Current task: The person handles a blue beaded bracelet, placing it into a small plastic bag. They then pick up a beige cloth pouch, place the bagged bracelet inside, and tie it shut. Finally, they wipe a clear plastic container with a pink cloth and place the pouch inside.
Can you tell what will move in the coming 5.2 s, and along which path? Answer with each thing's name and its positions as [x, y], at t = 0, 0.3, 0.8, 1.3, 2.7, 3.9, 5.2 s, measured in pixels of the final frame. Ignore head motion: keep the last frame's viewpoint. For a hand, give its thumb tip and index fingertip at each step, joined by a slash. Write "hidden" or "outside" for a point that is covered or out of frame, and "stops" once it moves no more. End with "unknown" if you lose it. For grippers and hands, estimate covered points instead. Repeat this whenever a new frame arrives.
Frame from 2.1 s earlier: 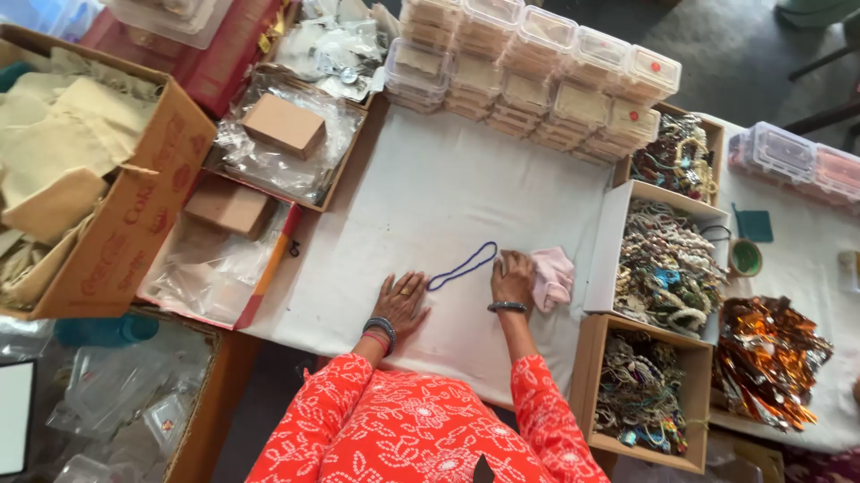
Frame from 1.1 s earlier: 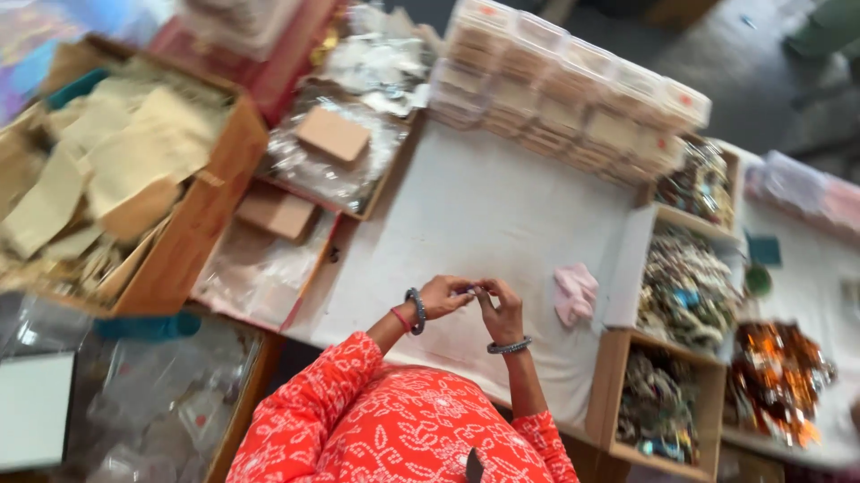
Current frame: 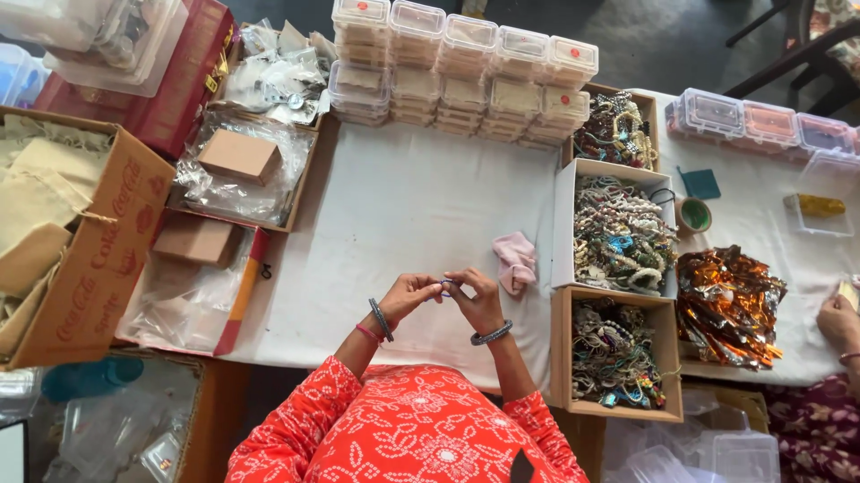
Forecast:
blue beaded bracelet: [445, 286] [445, 286] [424, 267] [430, 273] [418, 262] [416, 276] [425, 282]
left hand: [439, 286]/[446, 289] [426, 270]/[435, 274] [409, 257]/[420, 251] [402, 262]/[408, 273] [400, 254]/[420, 253] [418, 288]/[420, 282] [421, 288]/[420, 288]
right hand: [445, 285]/[447, 274] [450, 285]/[449, 283] [436, 273]/[438, 267] [453, 266]/[454, 265] [439, 276]/[438, 267] [423, 285]/[425, 262] [431, 286]/[434, 274]

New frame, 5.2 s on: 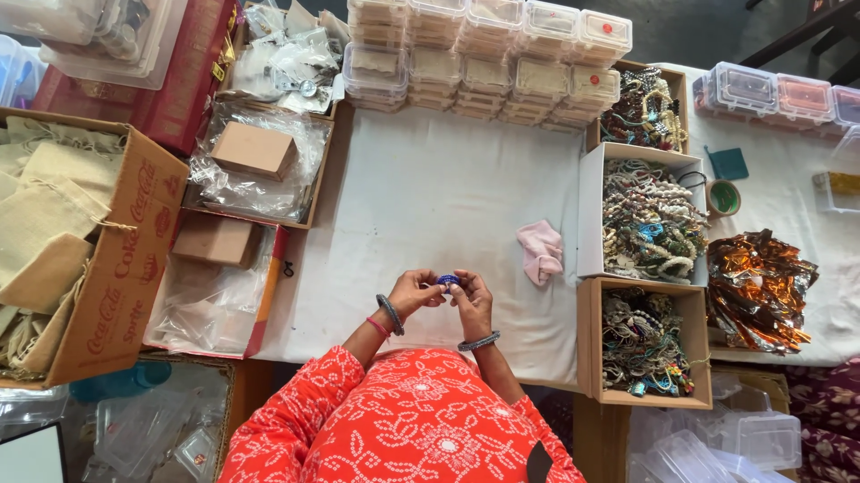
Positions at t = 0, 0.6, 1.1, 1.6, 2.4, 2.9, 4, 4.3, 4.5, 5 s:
blue beaded bracelet: [447, 280] [440, 280] [462, 255] stops
left hand: [443, 287]/[442, 286] [436, 278]/[436, 273] [409, 282]/[411, 276] [382, 297]/[384, 294] [365, 301]/[368, 298] [359, 302]/[363, 299] [243, 300]/[227, 285] [245, 292]/[237, 281] [240, 292]/[236, 288] [216, 276]/[215, 291]
right hand: [454, 284]/[456, 272] [446, 286]/[447, 274] [465, 256]/[468, 247] [470, 264]/[477, 252] [453, 253]/[462, 233] [466, 258]/[478, 245] [469, 280]/[477, 268] stops

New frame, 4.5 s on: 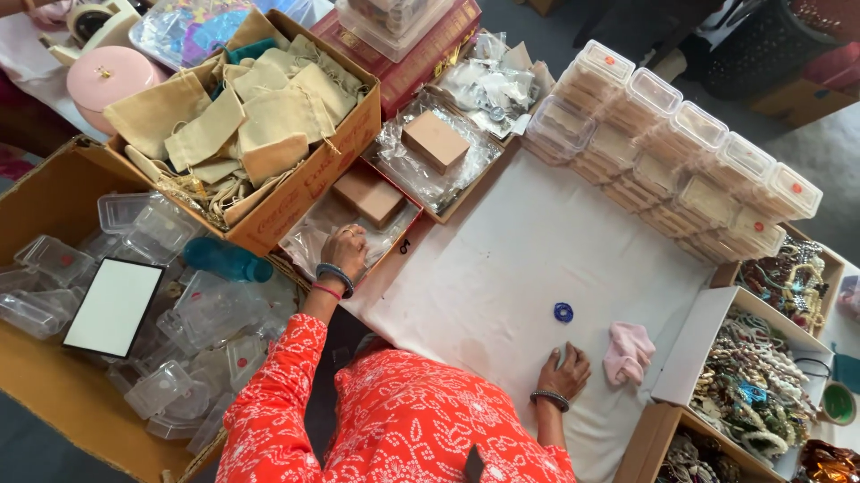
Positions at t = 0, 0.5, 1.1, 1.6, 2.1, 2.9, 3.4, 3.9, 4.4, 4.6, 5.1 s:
small clear plastic bag: hidden [359, 236] [452, 266] [507, 299] [523, 303] [541, 329] [541, 321] [528, 323] [520, 323] [517, 319] [514, 317]
left hand: [366, 248]/[366, 243] [361, 226]/[350, 237] [458, 255]/[480, 264] [509, 277]/[515, 292] [520, 287]/[516, 293] [536, 329]/[526, 327] [535, 335]/[546, 306] [528, 343]/[537, 313] [525, 342]/[532, 304] [522, 340]/[529, 300] [520, 338]/[527, 297]
right hand: [556, 350]/[569, 343] [556, 351]/[569, 343] [509, 313]/[500, 303] [506, 321]/[518, 308] [526, 318]/[529, 315] [547, 328]/[547, 328] [537, 330]/[538, 323] [531, 332]/[532, 325] [545, 330]/[548, 323] [578, 331]/[580, 327] [565, 318]/[570, 316]

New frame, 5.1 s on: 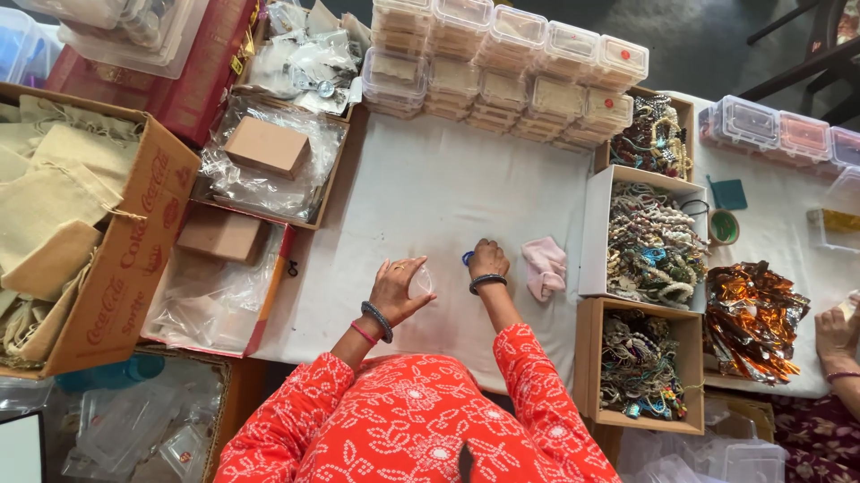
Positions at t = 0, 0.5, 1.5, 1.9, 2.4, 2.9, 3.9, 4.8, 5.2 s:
blue beaded bracelet: [468, 258] [475, 276] [448, 282] [440, 284] [436, 284] [432, 286] [434, 290] [434, 283] [437, 276]
small clear plastic bag: [421, 280] [421, 283] [429, 284] [435, 286] [433, 285] [431, 287] [434, 288] [437, 281] [440, 271]
left hand: [434, 297]/[424, 257] [434, 299]/[425, 256] [440, 303]/[431, 260] [442, 307]/[439, 264] [443, 303]/[439, 262] [446, 301]/[441, 260] [425, 277]/[432, 251] [427, 265]/[434, 242] [422, 260]/[430, 246]
right hand: [479, 252]/[483, 249] [488, 265]/[488, 264] [456, 278]/[453, 272] [443, 287]/[445, 275] [442, 288]/[444, 273] [442, 288]/[441, 276] [439, 292]/[437, 274] [438, 286]/[443, 272] [449, 276]/[447, 268]

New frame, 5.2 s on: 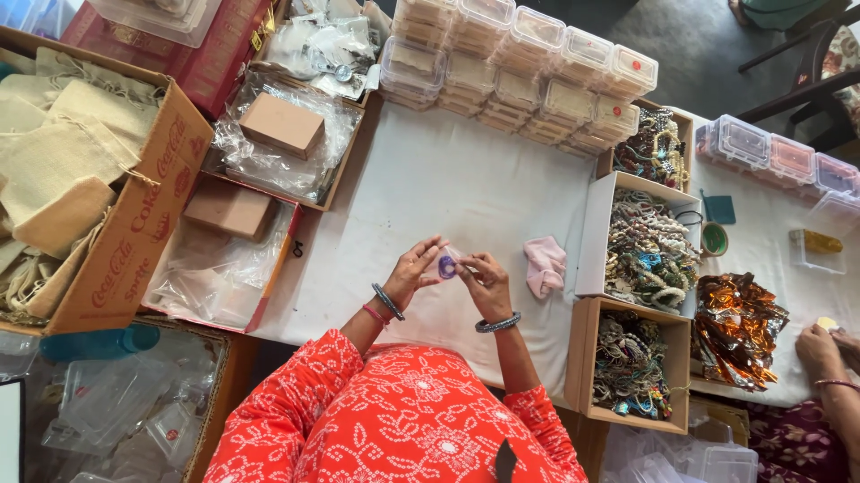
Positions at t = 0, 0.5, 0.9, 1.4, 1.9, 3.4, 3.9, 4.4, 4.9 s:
blue beaded bracelet: [446, 267] [454, 263] [457, 258] [452, 268] [448, 274] [487, 279] stops
small clear plastic bag: [447, 263] [454, 259] [460, 252] [456, 259] [453, 268] [493, 281] stops
left hand: [433, 250]/[440, 237] [436, 265]/[448, 255] [432, 259]/[439, 245] [438, 259]/[447, 260] [442, 270]/[445, 262] [401, 312]/[407, 315] [259, 303]/[245, 292] [26, 275]/outside [143, 172]/[87, 171]
right hand: [458, 267]/[456, 260] [465, 263]/[465, 255] [469, 258]/[472, 251] [472, 261]/[478, 244] [466, 262]/[464, 261] [508, 299]/[513, 293] [522, 301]/[524, 302] [527, 299]/[527, 299] [530, 303]/[529, 305]

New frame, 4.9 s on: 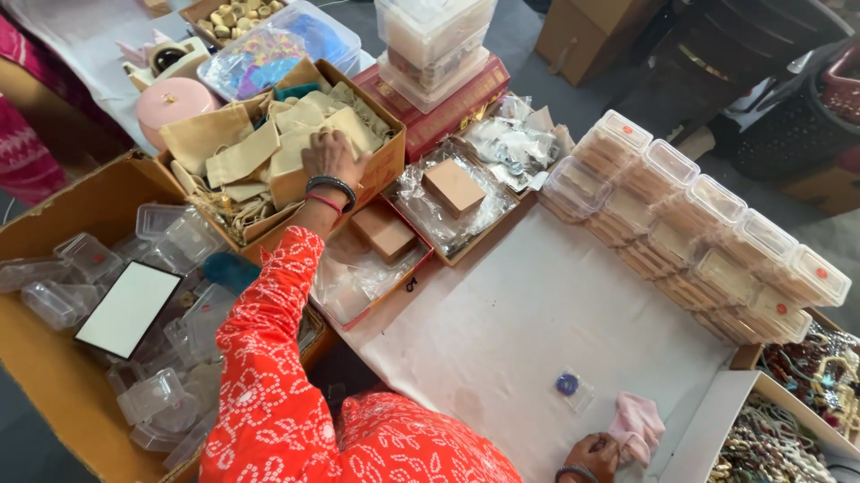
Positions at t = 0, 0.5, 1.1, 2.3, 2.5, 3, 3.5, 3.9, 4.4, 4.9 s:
blue beaded bracelet: [567, 384] [567, 384] [567, 384] [567, 384] [567, 384] [567, 384] [563, 388] [545, 381] [547, 384] hidden
small clear plastic bag: [572, 389] [572, 389] [572, 389] [572, 389] [572, 389] [572, 389] [570, 391] [553, 386] [552, 388] hidden
beige cloth pouch: hidden [314, 142] [304, 135] [507, 325] [514, 340] [520, 345] [521, 352] [525, 354] [542, 356] [525, 346]
left hand: [368, 154]/[341, 139] [353, 139]/[345, 148] [294, 123]/[289, 124] [505, 330]/[500, 330] [512, 353]/[506, 351] [515, 354]/[509, 353] [523, 362]/[516, 362] [530, 368]/[523, 368] [540, 381]/[537, 377] [540, 383]/[537, 379]
right hand: [601, 438]/[600, 440] [600, 435]/[598, 436] [599, 437]/[596, 440] [538, 368]/[553, 359] [520, 358]/[538, 347] [546, 378]/[555, 378] [567, 396]/[581, 400] [555, 392]/[560, 395] [548, 388]/[553, 400] [541, 384]/[537, 379]

